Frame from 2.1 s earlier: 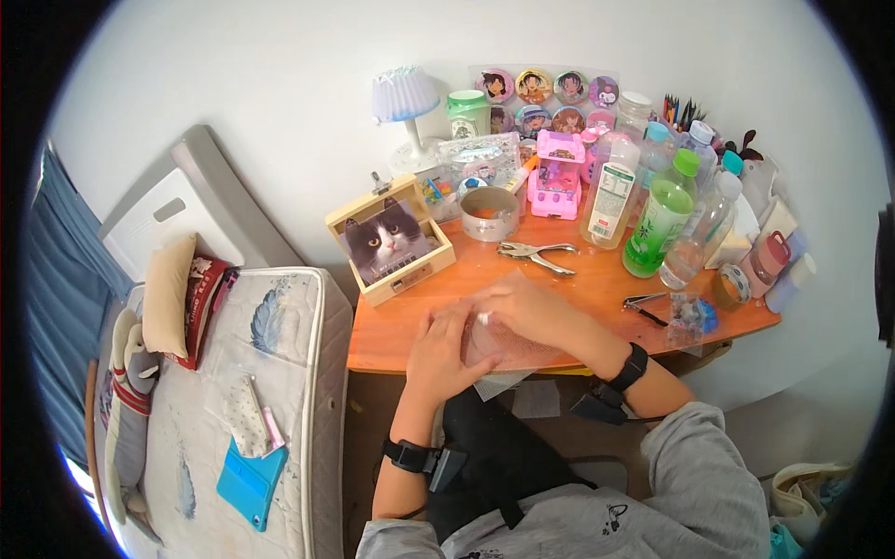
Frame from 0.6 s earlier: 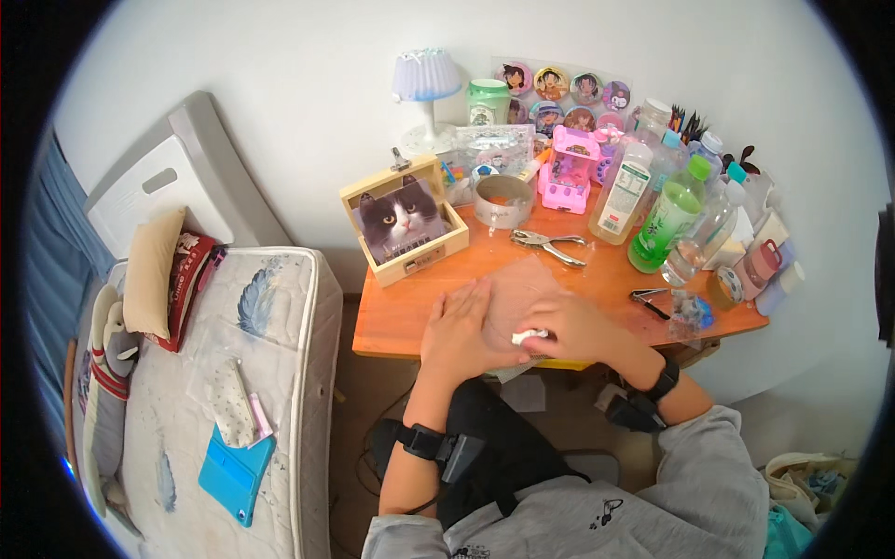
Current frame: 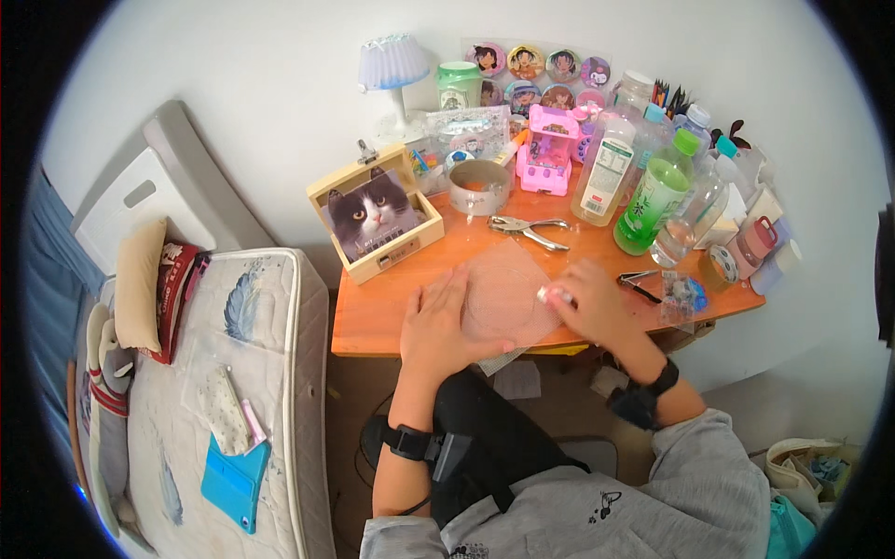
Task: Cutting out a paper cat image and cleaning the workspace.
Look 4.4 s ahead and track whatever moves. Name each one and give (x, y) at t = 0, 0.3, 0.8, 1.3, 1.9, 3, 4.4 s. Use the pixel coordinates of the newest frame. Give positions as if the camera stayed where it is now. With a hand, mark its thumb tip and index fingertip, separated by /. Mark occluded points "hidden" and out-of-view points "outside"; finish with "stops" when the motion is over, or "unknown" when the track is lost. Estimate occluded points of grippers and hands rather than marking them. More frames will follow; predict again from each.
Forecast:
translucent plastic mesh sheet: (501, 299) (499, 300) (514, 302) (517, 295) (516, 295) (514, 282) (518, 276)
small white tissue wad: (545, 293) (553, 302) (516, 361) (519, 345) (530, 279) (486, 300) (555, 302)
left hand: (507, 348)/(462, 268) (508, 346)/(466, 272) (496, 355)/(485, 304) (500, 343)/(484, 307) (501, 345)/(481, 305) (494, 323)/(465, 304) (496, 322)/(471, 302)
right hand: (551, 304)/(555, 299) (560, 308)/(565, 304) (527, 367)/(528, 362) (529, 353)/(532, 348) (536, 278)/(541, 275) (480, 308)/(477, 299) (558, 305)/(557, 299)

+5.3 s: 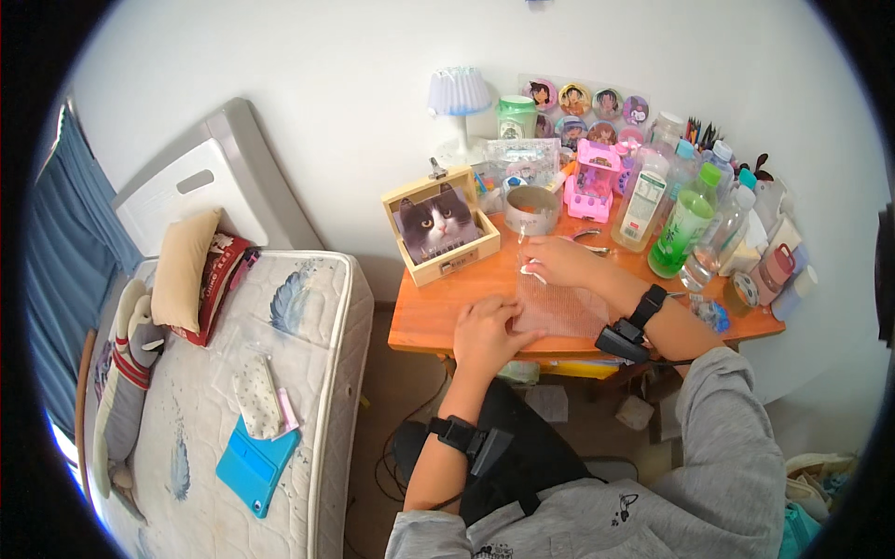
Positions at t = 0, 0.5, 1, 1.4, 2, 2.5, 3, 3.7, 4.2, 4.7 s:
small white tissue wad: (530, 270) (586, 293) (572, 279) (552, 325) (553, 312) (557, 295) (560, 272) stops
left hand: (538, 334)/(516, 311) (538, 331)/(515, 312) (534, 332)/(514, 313) (525, 339)/(506, 318) (527, 338)/(506, 316) (527, 336)/(509, 316) (493, 407)/(486, 402) (472, 478)/(459, 480) (463, 475)/(448, 475) (463, 485)/(449, 487)
right hand: (528, 271)/(527, 266) (583, 294)/(582, 290) (577, 286)/(571, 281) (561, 328)/(555, 327) (569, 313)/(560, 311) (571, 295)/(564, 292) (569, 276)/(562, 270) stops

